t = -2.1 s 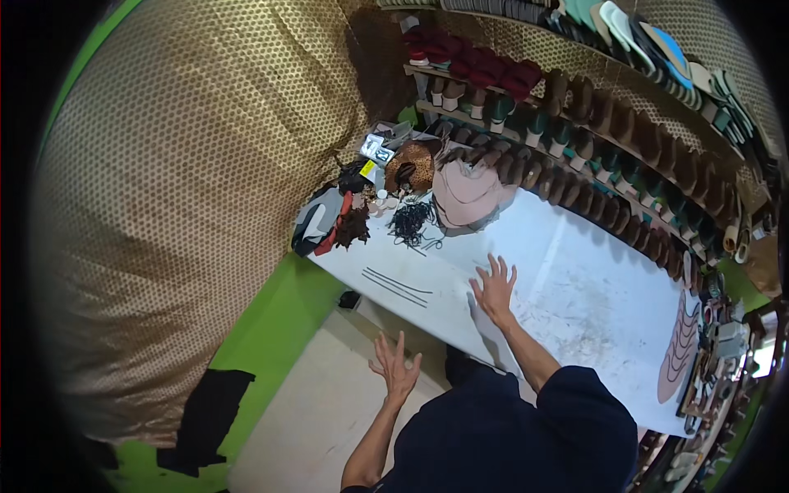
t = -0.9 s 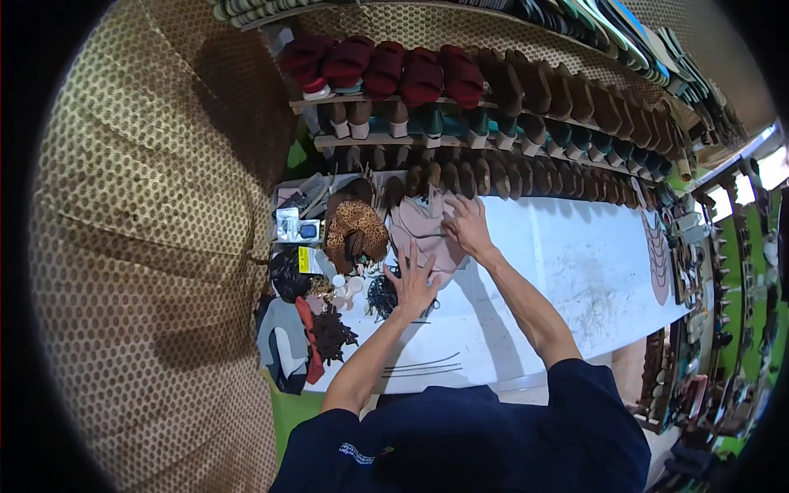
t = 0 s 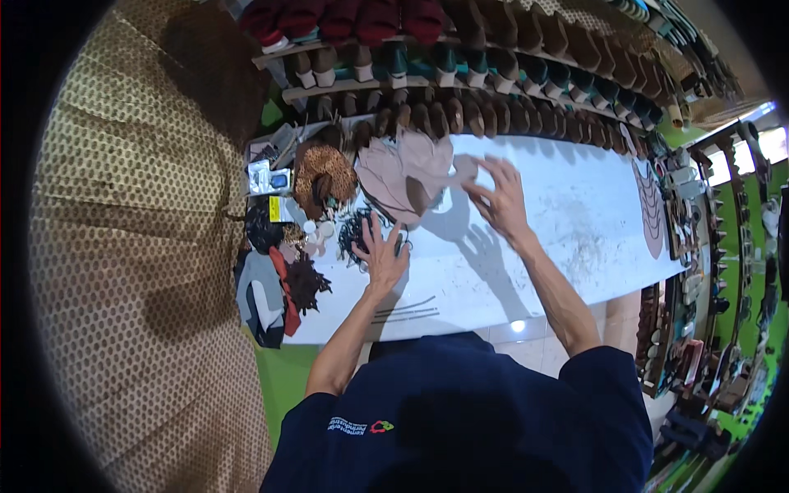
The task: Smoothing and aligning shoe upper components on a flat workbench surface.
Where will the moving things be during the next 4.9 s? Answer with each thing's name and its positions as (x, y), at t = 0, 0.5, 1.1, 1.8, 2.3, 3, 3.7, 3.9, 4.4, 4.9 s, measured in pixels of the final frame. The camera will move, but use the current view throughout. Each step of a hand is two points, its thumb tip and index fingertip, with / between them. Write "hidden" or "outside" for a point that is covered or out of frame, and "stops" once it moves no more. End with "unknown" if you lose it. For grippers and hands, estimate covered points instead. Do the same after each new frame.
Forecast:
pink U-shaped shoe upper: (438, 185) (474, 286) (483, 286) (478, 291) (478, 291) (468, 290) (464, 288) stops
thin black trim strip: (404, 307) (404, 307) (404, 307) (481, 291) (488, 286) (490, 283) (485, 278) stops
left hand: (408, 249)/(399, 225) (415, 298)/(411, 288) (420, 298)/(417, 287) (448, 293)/(448, 287) (436, 283)/(440, 271) stops
right hand: (473, 196)/(466, 185) (494, 308)/(492, 303) (433, 298)/(431, 293) (514, 291)/(516, 287) (528, 289)/(530, 288) (468, 288)/(470, 281) (462, 272)/(463, 271) (457, 271)/(459, 268) (453, 268)/(454, 265) (453, 267)/(453, 264)

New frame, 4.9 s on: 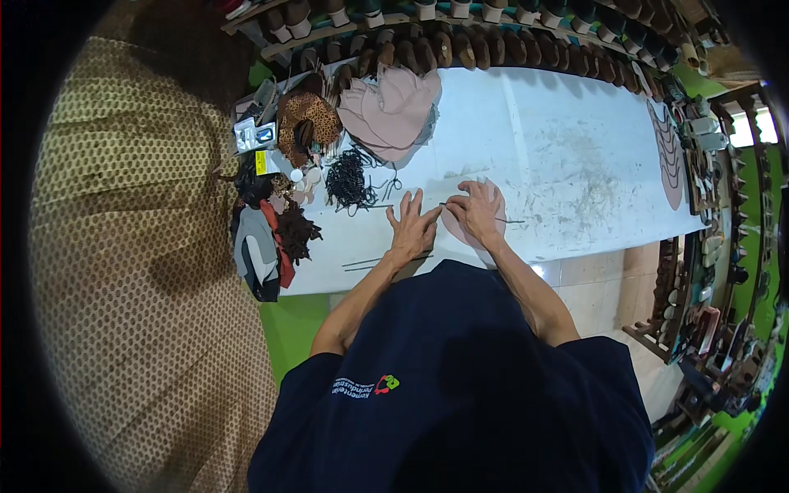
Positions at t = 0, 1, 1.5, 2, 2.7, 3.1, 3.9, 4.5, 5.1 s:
pink U-shaped shoe upper: (459, 228) (463, 230) (460, 228) (460, 229) (459, 230) (458, 230) (462, 233) (473, 235) (472, 236)
right hand: (449, 206)/(450, 203) (469, 210)/(472, 209) stops

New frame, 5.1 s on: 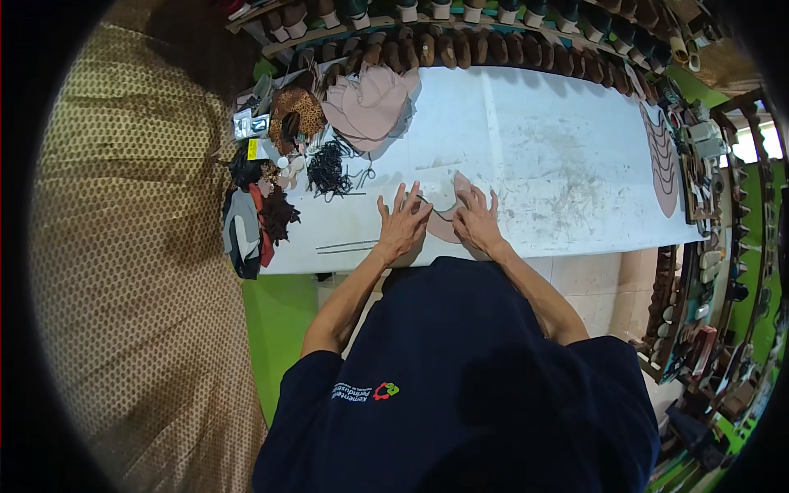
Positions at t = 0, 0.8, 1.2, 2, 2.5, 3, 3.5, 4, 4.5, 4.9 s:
right hand: (453, 222)/(460, 220) (458, 219)/(462, 214) (459, 217)/(462, 212) (456, 217)/(457, 213) (459, 220)/(462, 216) (459, 211)/(461, 209) (458, 210)/(461, 208) (457, 209)/(461, 208) (456, 207)/(461, 205) (461, 207)/(463, 199)

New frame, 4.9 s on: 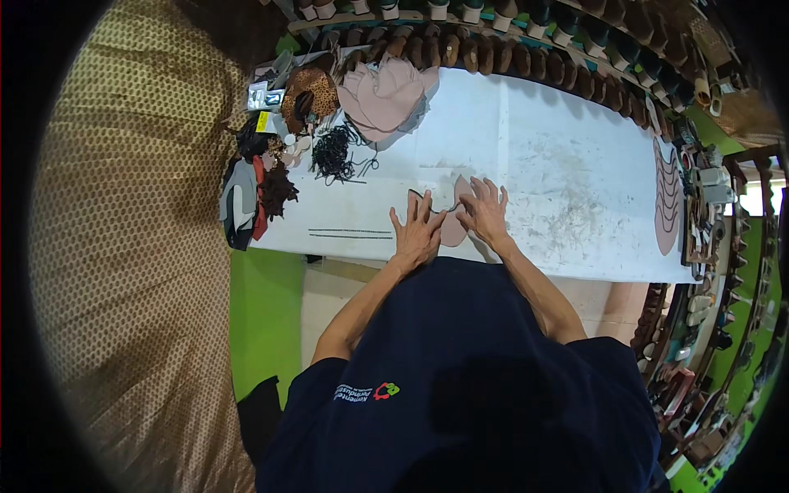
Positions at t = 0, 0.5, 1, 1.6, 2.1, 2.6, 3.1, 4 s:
left hand: (438, 231)/(446, 212) (439, 231)/(445, 212) (440, 232)/(447, 213) (440, 233)/(449, 212) (442, 234)/(451, 209) (443, 235)/(453, 212) (444, 234)/(453, 209) (442, 232)/(447, 196)
right hand: (459, 211)/(462, 204) (466, 206)/(469, 204) (469, 205)/(470, 203) (468, 205)/(467, 202) (468, 204)/(467, 202) (466, 202)/(465, 199) (463, 199)/(460, 197) (463, 198)/(459, 185)

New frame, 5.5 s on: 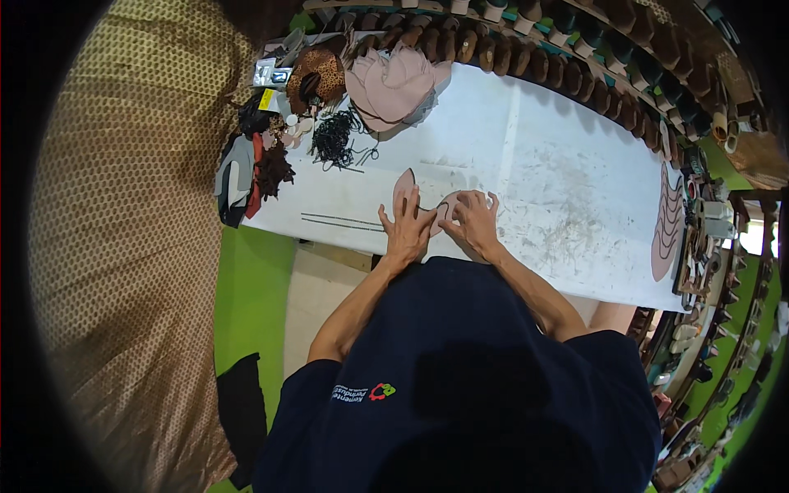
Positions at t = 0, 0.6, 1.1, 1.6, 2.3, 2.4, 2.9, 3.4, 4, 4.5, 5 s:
left hand: (428, 224)/(435, 213) (429, 225)/(436, 210) (429, 225)/(439, 209) (428, 226)/(439, 208) (430, 227)/(442, 209) (430, 227)/(443, 208) (428, 228)/(441, 208) (430, 227)/(444, 203) (432, 223)/(444, 201) (437, 218)/(450, 196) (436, 219)/(449, 195)
right hand: (443, 222)/(458, 218) (462, 206)/(467, 201) (463, 201)/(464, 193) (463, 202)/(464, 196) (461, 194)/(464, 192) stops

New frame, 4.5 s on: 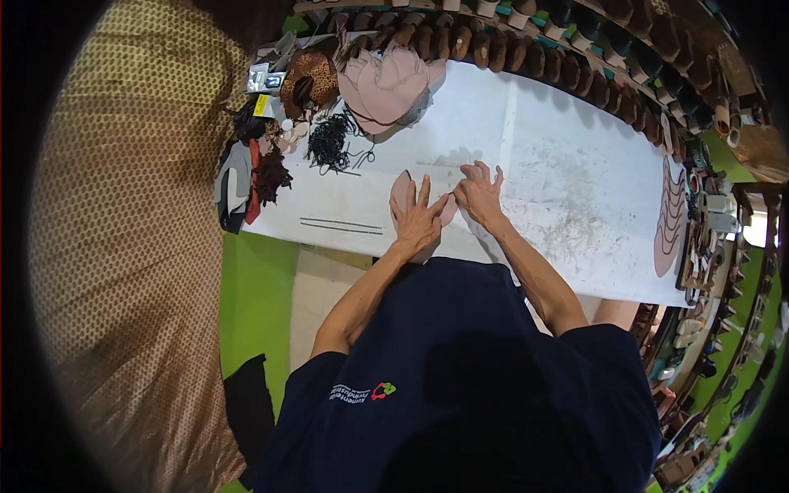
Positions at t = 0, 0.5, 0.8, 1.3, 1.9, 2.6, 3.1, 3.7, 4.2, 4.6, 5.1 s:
pink U-shaped shoe upper: (440, 219) (441, 219) (426, 224) (425, 225) (421, 224) (411, 227) (409, 222) (420, 223) (418, 222) (455, 236) (555, 281)
thin black trim strip: (428, 210) (428, 209) (426, 211) (426, 210) (423, 208) (421, 207) (421, 204) (426, 208) (424, 207) (462, 222) (560, 271)
left hand: (436, 218)/(448, 196) (435, 219)/(447, 195) (416, 227)/(415, 202) (415, 227)/(414, 204) (415, 226)/(412, 199) (408, 213)/(410, 174) (407, 212)/(414, 172) (401, 211)/(393, 178) (406, 194)/(401, 190) (439, 204)/(437, 201) (542, 256)/(538, 251)
right hand: (457, 190)/(462, 192) (461, 189)/(465, 190) (464, 203)/(460, 192) (447, 221)/(437, 205) (441, 221)/(431, 209) (415, 212)/(414, 194) (415, 207)/(414, 193) (447, 222)/(467, 220) (449, 217)/(455, 220) (490, 236)/(492, 237) (584, 288)/(586, 288)

